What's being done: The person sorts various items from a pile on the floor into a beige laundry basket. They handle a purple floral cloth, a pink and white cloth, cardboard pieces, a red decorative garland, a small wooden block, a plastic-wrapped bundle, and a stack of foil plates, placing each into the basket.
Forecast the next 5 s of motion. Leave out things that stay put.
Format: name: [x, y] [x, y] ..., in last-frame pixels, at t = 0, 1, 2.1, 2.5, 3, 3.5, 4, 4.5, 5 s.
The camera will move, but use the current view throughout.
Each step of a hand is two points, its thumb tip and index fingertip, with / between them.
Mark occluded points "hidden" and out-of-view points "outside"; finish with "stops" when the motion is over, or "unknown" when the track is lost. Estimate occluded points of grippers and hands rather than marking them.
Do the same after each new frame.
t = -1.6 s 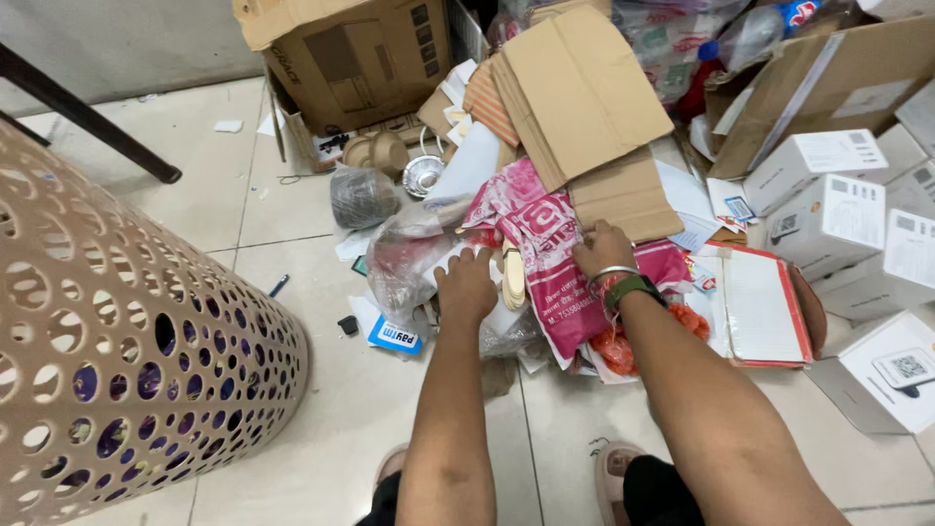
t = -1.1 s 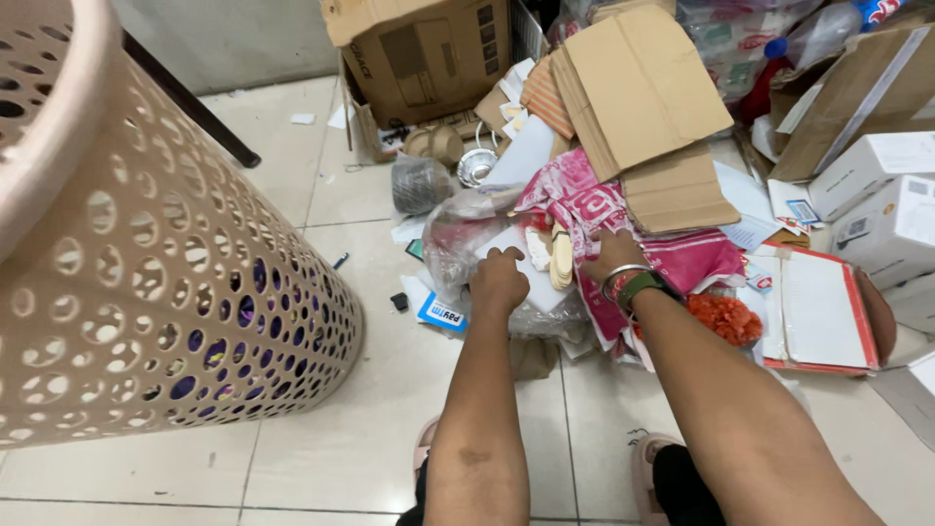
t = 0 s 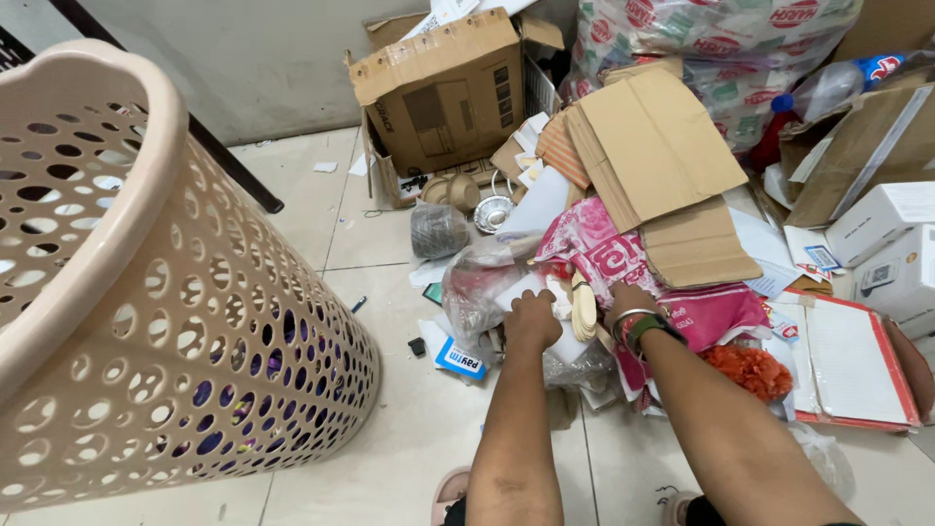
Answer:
pink and white printed cloth bag: [614, 266] [539, 182] [505, 255] [531, 254] [537, 240] [535, 271] [546, 275] [548, 246] [546, 281]
left hand: [548, 322]/[551, 300] [513, 265]/[500, 260] [490, 277]/[489, 267] [464, 271]/[465, 267] [473, 260]/[505, 264] [508, 278]/[508, 285] [481, 250]/[481, 252] [479, 214]/[486, 208] [469, 258]/[455, 240]
right hand: [612, 316]/[616, 291] [626, 199]/[595, 160] [563, 235]/[557, 233] [560, 236]/[562, 242] [553, 203]/[549, 209] [576, 233]/[589, 242] [624, 233]/[612, 245] [637, 234]/[594, 235] [610, 248]/[604, 248]

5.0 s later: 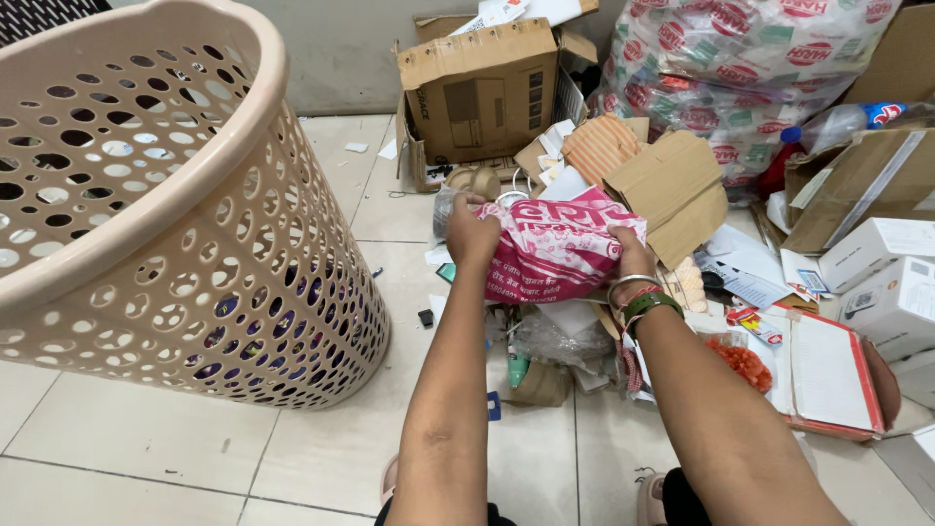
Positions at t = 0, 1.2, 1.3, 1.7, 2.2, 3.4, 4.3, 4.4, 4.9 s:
pink and white printed cloth bag: [555, 248] [532, 206] [542, 197] [533, 202] [511, 163] [448, 80] [393, 108] [385, 109] [283, 142]
beige perforated laundry basket: [183, 219] [183, 219] [183, 219] [183, 219] [183, 219] [101, 241] [140, 230] [138, 237] [183, 212]
left hand: [491, 218]/[481, 201] [529, 208]/[527, 175] [528, 200]/[532, 171] [506, 172]/[505, 166] [502, 155]/[448, 127] [247, 174]/[210, 138] [247, 195]/[214, 193] [240, 192]/[201, 189] [298, 226]/[262, 220]
right hand: [615, 225]/[609, 229] [646, 214]/[606, 218] [640, 212]/[597, 218] [633, 197]/[596, 200] [565, 163]/[551, 149] [473, 93]/[439, 82] [381, 84]/[357, 75] [363, 72]/[347, 70] [215, 104]/[251, 119]

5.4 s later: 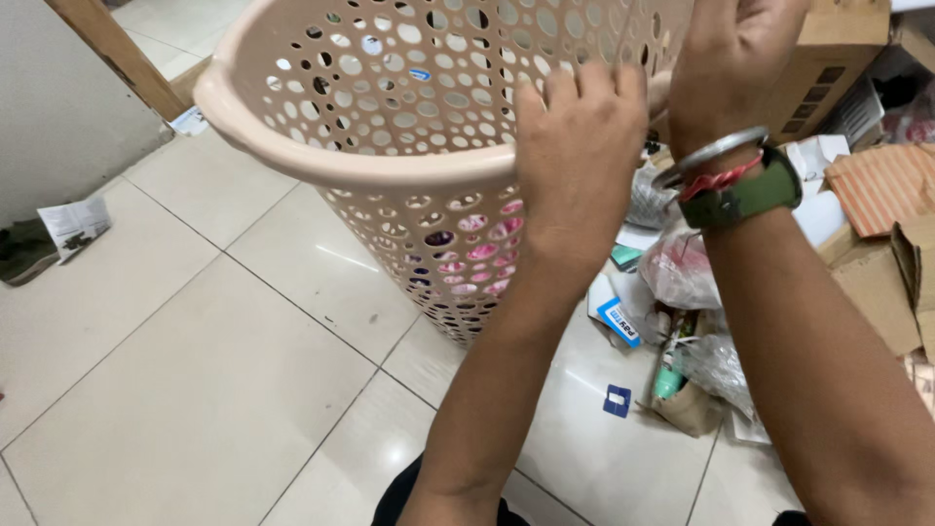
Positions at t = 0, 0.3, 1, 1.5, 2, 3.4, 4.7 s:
beige perforated laundry basket: [446, 153] [439, 169] [416, 192] [491, 185] stops
flattened brown cardboard pieces: [884, 285] [884, 285] [884, 285] [884, 285] [884, 285] [869, 274] [795, 283]
left hand: [616, 103]/[611, 79] [730, 174]/[731, 158] [527, 282]/[538, 263] [607, 309]/[615, 290] [738, 311]/[735, 280] [711, 283]/[710, 263] [724, 304]/[695, 281]
right hand: outside [652, 189]/[672, 158] [637, 292]/[637, 287] [662, 301]/[662, 297] [808, 304]/[794, 298] [881, 340]/[886, 340] [844, 336]/[827, 351]

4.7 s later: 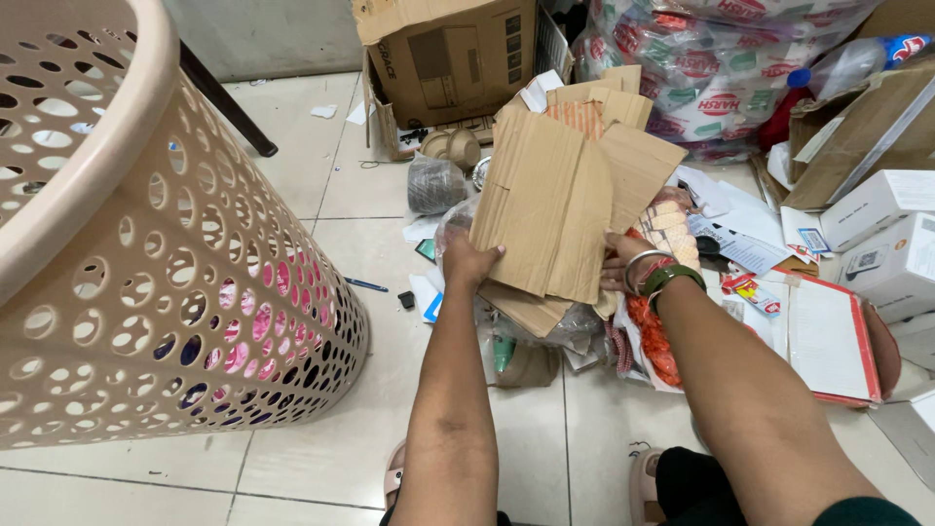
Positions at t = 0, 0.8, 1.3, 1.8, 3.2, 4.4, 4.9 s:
beige perforated laundry basket: [161, 256] [161, 256] [161, 256] [161, 256] [58, 257] [182, 202] [231, 229]
flattened brown cardboard pieces: [552, 207] [560, 228] [555, 216] [550, 141] [308, 8] [13, 195] outside
left hand: [502, 250]/[477, 238] [506, 268]/[490, 249] [514, 258]/[493, 236] [505, 203]/[460, 176] outside [132, 380]/[137, 371] [149, 431]/[162, 424]
right hand: [604, 235]/[604, 251] [592, 227]/[593, 236] [594, 224]/[587, 229] [588, 162]/[582, 165] outside [176, 182]/[191, 116] [234, 293]/[216, 256]

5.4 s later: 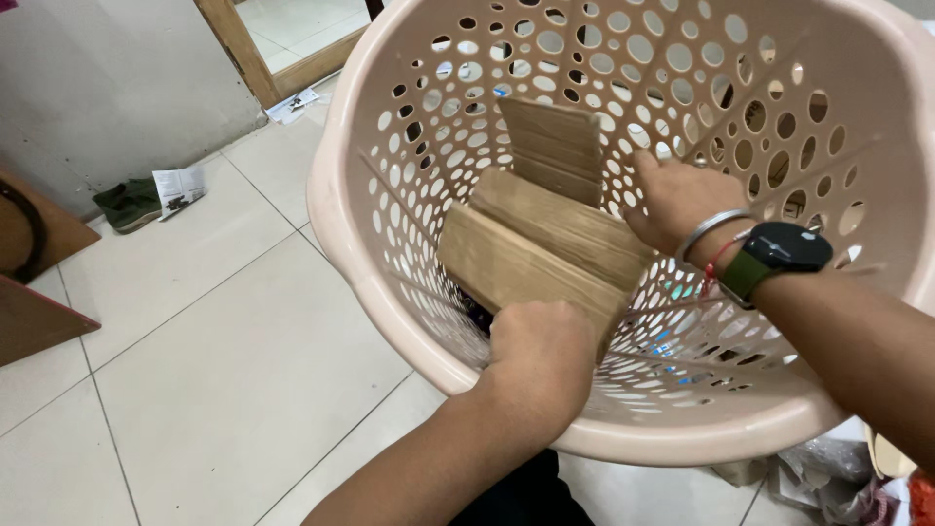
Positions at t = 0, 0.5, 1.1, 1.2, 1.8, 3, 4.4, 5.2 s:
beige perforated laundry basket: [614, 226] [615, 217] [551, 167] [554, 169] [552, 162] [589, 199] stops
small stack of wooden spoons: hidden hidden hidden hidden hidden [926, 451] [925, 411] [918, 413]
left hand: [566, 352]/[564, 353] [588, 344]/[557, 320] [522, 185]/[543, 160] [537, 175]/[554, 158] [723, 94]/[717, 90] [868, 410]/[870, 396] [933, 387]/[892, 357] [934, 393]/[914, 381]
right hand: [628, 212]/[643, 168] [682, 124]/[673, 115] [782, 125]/[736, 146] [785, 124]/[738, 146] [864, 275]/[879, 199] [901, 465]/outside outside/[932, 426] outside

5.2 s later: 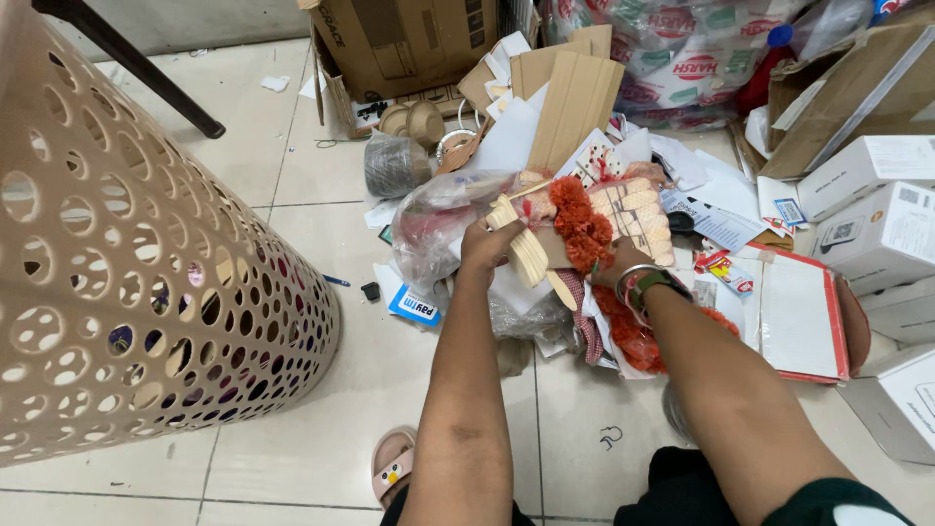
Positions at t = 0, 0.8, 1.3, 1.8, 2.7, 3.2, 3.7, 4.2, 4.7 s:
beige perforated laundry basket: [139, 278] [139, 278] [139, 278] [139, 278] [139, 278] [139, 278] outside [99, 182] [113, 208]
red-orange flower garland: [606, 270] [616, 230] [572, 199] [553, 164] [568, 178] [517, 176] outside outside [122, 316]
small stack of wooden spoons: [520, 245] [521, 218] [515, 209] [495, 154] [474, 126] [454, 178] outside hidden hidden
left hand: [524, 221]/[516, 218] [549, 225]/[544, 212] [552, 236]/[527, 199] [516, 189]/[495, 125] [492, 118]/[507, 113] [338, 102]/[281, 38] outside/[25, 219] [124, 360]/[103, 359] [68, 333]/[76, 316]
right hand: [590, 280]/[617, 249] [623, 158]/[622, 158] [584, 130]/[557, 135] [573, 191]/[604, 111] [538, 210]/[536, 181] [477, 207]/[476, 160] outside outside outside

